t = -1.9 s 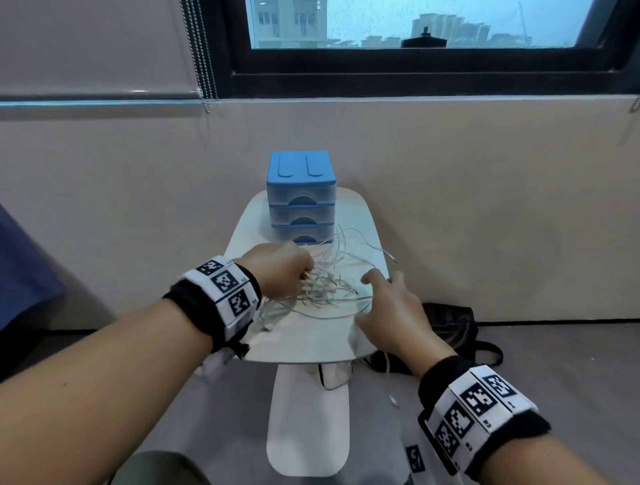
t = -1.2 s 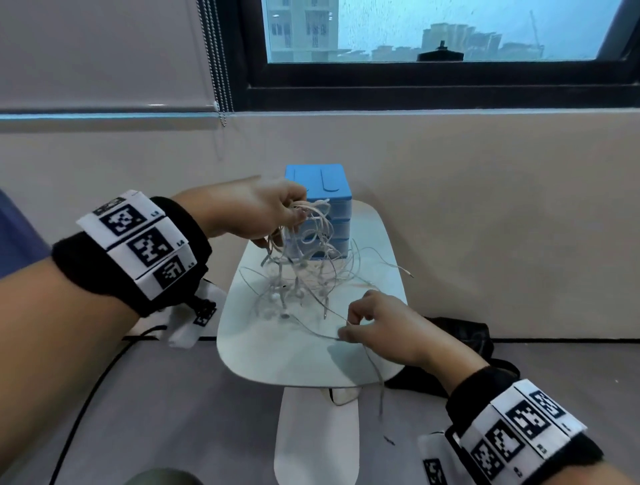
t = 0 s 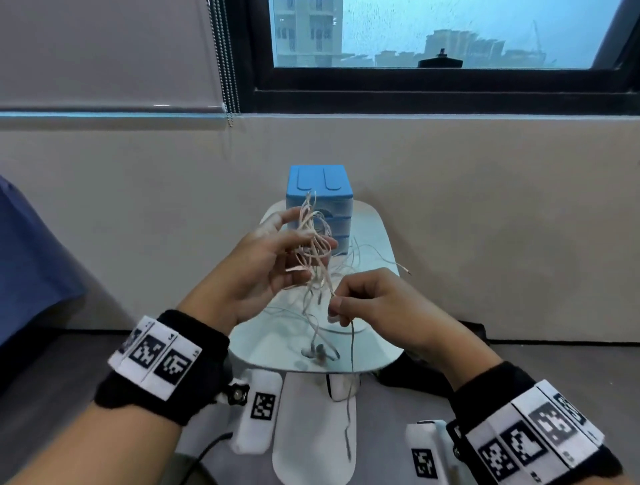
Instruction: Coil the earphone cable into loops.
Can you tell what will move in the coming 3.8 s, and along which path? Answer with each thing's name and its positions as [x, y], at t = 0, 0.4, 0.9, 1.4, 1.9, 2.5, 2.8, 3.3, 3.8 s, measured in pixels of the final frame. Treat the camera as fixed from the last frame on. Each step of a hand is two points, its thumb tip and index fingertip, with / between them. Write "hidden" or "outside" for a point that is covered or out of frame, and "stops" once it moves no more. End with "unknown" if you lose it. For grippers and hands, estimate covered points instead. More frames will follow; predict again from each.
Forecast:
tangled white earphone cables: [315, 255] [308, 282] [310, 301] [320, 313] [332, 313] [327, 305] [330, 300] [330, 317] [312, 295]
left hand: [310, 233]/[313, 214] [315, 300]/[296, 248] [318, 311]/[296, 263] [327, 318]/[302, 268] [329, 284]/[320, 256] [321, 304]/[328, 305] [322, 295]/[329, 297] [335, 298]/[340, 316] [306, 276]/[314, 289]
right hand: [332, 302]/[336, 316] [322, 319]/[321, 334] [351, 303]/[349, 314] [333, 318]/[333, 324] [338, 296]/[345, 305] [500, 127]/[489, 149] [376, 254]/[373, 260] [302, 272]/[308, 279] [383, 351]/[374, 367]

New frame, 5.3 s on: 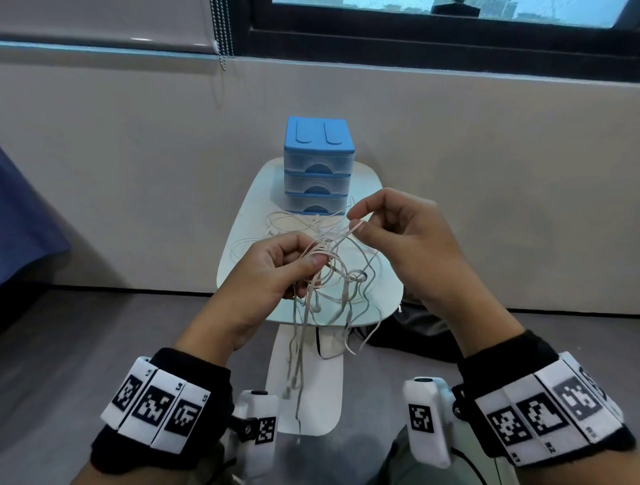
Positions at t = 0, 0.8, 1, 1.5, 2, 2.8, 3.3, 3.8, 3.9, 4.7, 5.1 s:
tangled white earphone cables: [330, 265] [331, 263] [324, 262] [345, 237] [337, 235] [335, 221] [326, 210] [323, 247] [323, 248] [325, 183] [324, 188]
left hand: [325, 260]/[322, 266] [326, 258]/[332, 254] [329, 256]/[329, 256] [326, 253]/[316, 266] [311, 268]/[294, 280] [293, 219]/[300, 230] [283, 203]/[297, 208] [303, 217]/[314, 200] [305, 211]/[314, 187] [327, 151]/[329, 103] [340, 172]/[329, 118]
right hand: [355, 228]/[353, 223] [357, 207]/[351, 228] [340, 243]/[343, 250] [406, 146]/[403, 157] [465, 127]/[457, 132] [409, 158]/[408, 165] [438, 182]/[439, 189] [383, 236]/[393, 209] [376, 235]/[387, 208] [340, 233]/[344, 237] [333, 204]/[334, 215]

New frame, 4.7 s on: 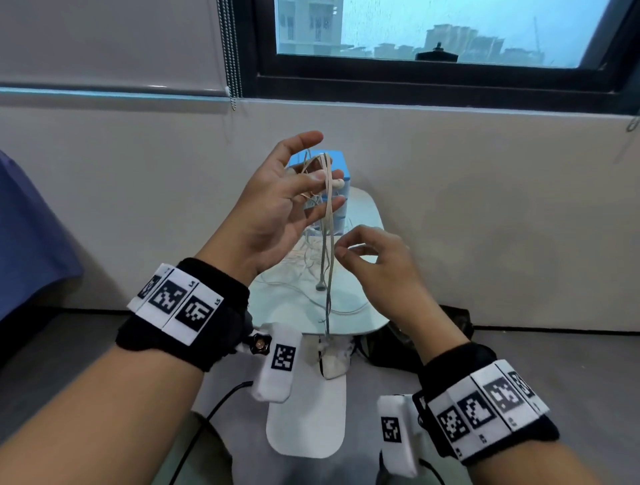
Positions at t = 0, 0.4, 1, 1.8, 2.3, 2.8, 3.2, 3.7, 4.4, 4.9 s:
tangled white earphone cables: [322, 205] [322, 210] [313, 251] [304, 248] [302, 279] [307, 295] [310, 294] [313, 292] [318, 271] [321, 241]
left hand: [323, 180]/[324, 142] [335, 196]/[325, 153] [312, 243]/[310, 237] [282, 225]/[295, 215] [286, 261]/[306, 247] [285, 285]/[304, 255] [295, 220]/[311, 213] [308, 234]/[310, 201] [316, 248]/[325, 169] [322, 215]/[326, 217]
right hand: [336, 248]/[339, 252] [329, 223]/[331, 232] [361, 161]/[351, 139] [359, 268]/[365, 292] [334, 292]/[339, 301] [326, 286]/[327, 284] [309, 279]/[308, 277] [318, 274]/[318, 276] [307, 243]/[309, 246] [318, 143]/[310, 147]

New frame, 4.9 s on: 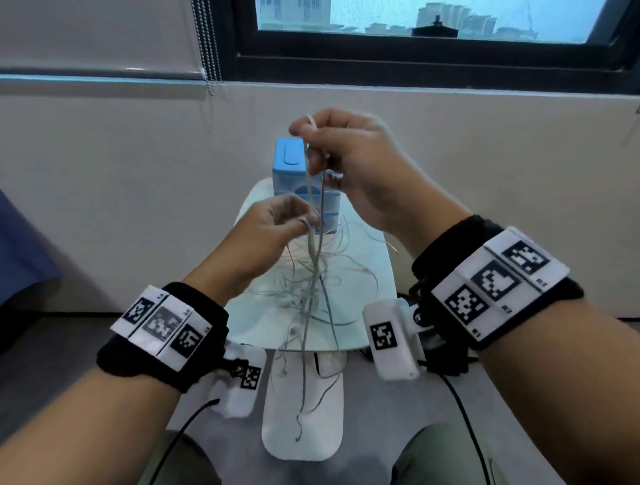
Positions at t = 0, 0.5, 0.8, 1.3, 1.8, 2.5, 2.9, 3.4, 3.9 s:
tangled white earphone cables: [311, 250] [303, 262] [279, 231] [260, 229] [262, 217] [292, 286] [286, 296] [286, 283] [288, 282]
left hand: [312, 217]/[317, 220] [310, 234]/[317, 262] [274, 204]/[281, 223] [258, 195]/[269, 205] [271, 181]/[287, 189] [311, 239]/[314, 249] [300, 273]/[300, 282] [294, 251]/[303, 250] [295, 245]/[302, 242]
right hand: [305, 135]/[295, 138] outside [546, 138]/[516, 158] [558, 198]/[516, 208] [465, 250]/[452, 241] [321, 311]/[316, 295] [338, 307]/[329, 290] [327, 287]/[333, 278] [302, 292]/[317, 287]

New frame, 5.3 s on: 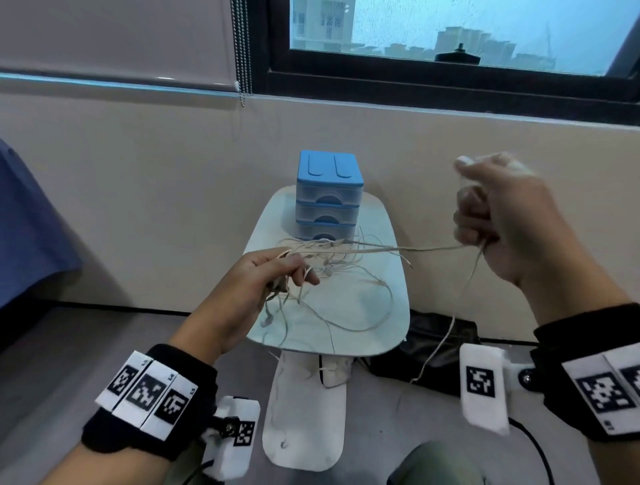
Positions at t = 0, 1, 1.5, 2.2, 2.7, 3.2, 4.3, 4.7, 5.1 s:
tangled white earphone cables: [315, 258] [357, 220] [310, 226] [327, 223] [316, 223] [309, 223] [368, 300] [310, 258] [327, 206]
left hand: [301, 256]/[296, 284] [295, 244]/[295, 269] [217, 213]/[210, 240] [342, 223]/[330, 183] [344, 229]/[349, 211] [312, 231]/[342, 195] [393, 312]/[385, 334] [331, 250]/[328, 271] [356, 160]/[350, 178]
right hand: [458, 163]/[471, 172] [466, 149]/[449, 184] [469, 196]/[464, 207] [367, 173]/[366, 214] [361, 123]/[346, 178] [341, 176]/[371, 221] [444, 42]/[416, 92] [481, 146]/[467, 159] [381, 248]/[349, 228]

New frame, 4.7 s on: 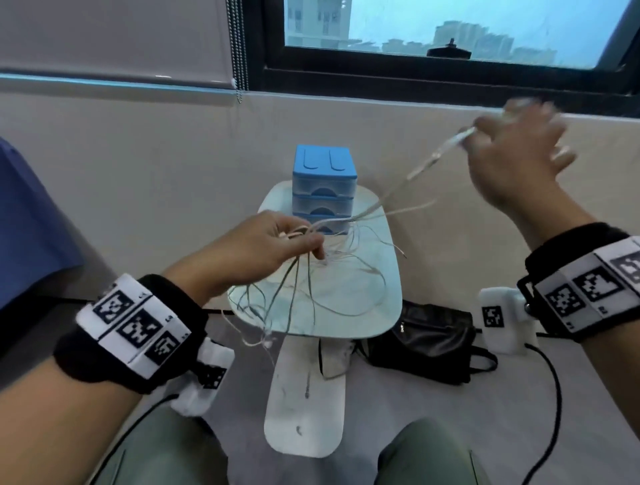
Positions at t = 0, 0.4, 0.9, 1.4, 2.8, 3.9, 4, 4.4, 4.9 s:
tangled white earphone cables: [305, 245] [319, 193] [312, 165] [304, 266] [295, 256] [322, 310] [319, 309] [313, 307] [304, 295]
left hand: [324, 236]/[321, 256] [345, 150]/[339, 167] [285, 144]/[286, 152] [276, 265]/[268, 268] [286, 247]/[311, 185] [326, 333]/[326, 324] [324, 334]/[327, 326] [329, 306]/[332, 317] [305, 282]/[310, 285]
right hand: [464, 136]/[452, 149] [370, 234]/[341, 216] [353, 188]/[356, 206] [334, 276]/[331, 266] [308, 261]/[311, 263] [344, 286]/[343, 282] [339, 280]/[339, 277] [314, 298]/[313, 287] [318, 302]/[310, 299]

